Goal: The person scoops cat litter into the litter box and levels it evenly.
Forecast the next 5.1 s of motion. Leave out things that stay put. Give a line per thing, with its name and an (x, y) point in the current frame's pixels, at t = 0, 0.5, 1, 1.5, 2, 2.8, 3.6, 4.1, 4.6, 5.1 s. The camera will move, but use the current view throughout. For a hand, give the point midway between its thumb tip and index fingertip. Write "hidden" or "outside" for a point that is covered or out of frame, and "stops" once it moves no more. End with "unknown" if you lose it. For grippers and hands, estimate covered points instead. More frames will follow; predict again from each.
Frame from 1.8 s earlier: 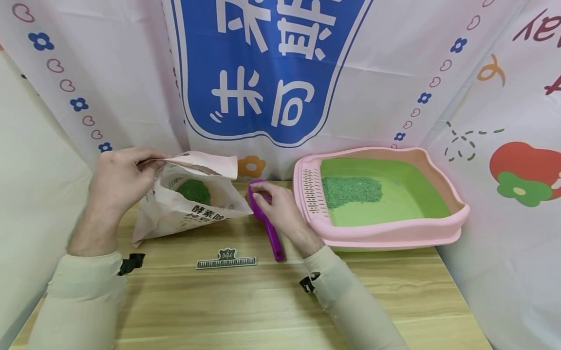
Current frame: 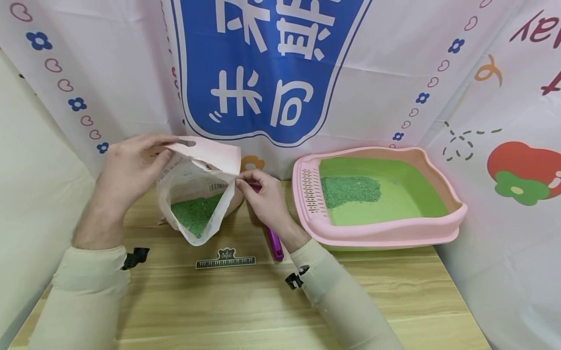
pale pink cat litter bag: (200, 193) (199, 188) (202, 184) (199, 181) (204, 185) (205, 187) (203, 193) (203, 197) (206, 200) (209, 197)
left hand: (168, 146) (150, 144) (147, 172) (148, 187) (127, 176) (127, 174) (132, 178) (146, 175) (175, 194) (171, 184)
right hand: (229, 180) (228, 171) (232, 167) (236, 163) (252, 155) (256, 158) (232, 180) (234, 181) (238, 185) (244, 182)

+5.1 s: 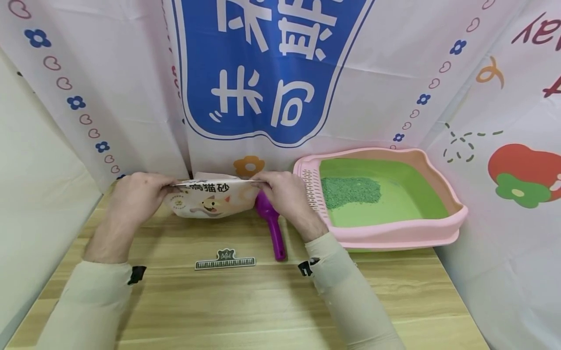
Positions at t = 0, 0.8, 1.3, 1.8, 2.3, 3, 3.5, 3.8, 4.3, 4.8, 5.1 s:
piano-key patterned bag clip: (225, 261) (225, 261) (225, 261) (225, 261) (226, 260) (227, 257) (228, 253) (228, 244) (223, 224) (210, 203) (194, 188)
left hand: (171, 184) (197, 188) (222, 221) (224, 245) (223, 259) (222, 256) (225, 253) (225, 244) (218, 224) (202, 202) (188, 187)

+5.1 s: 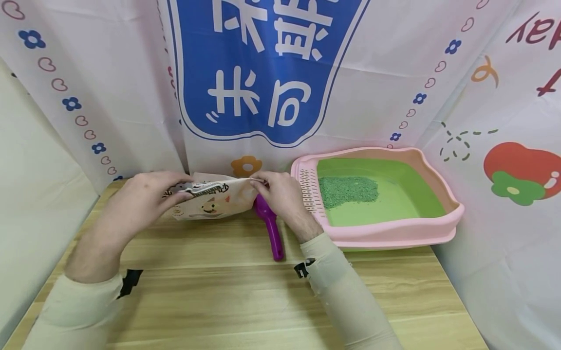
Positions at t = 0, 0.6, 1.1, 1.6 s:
left hand: (185, 187) (174, 176) (187, 183) (193, 193)

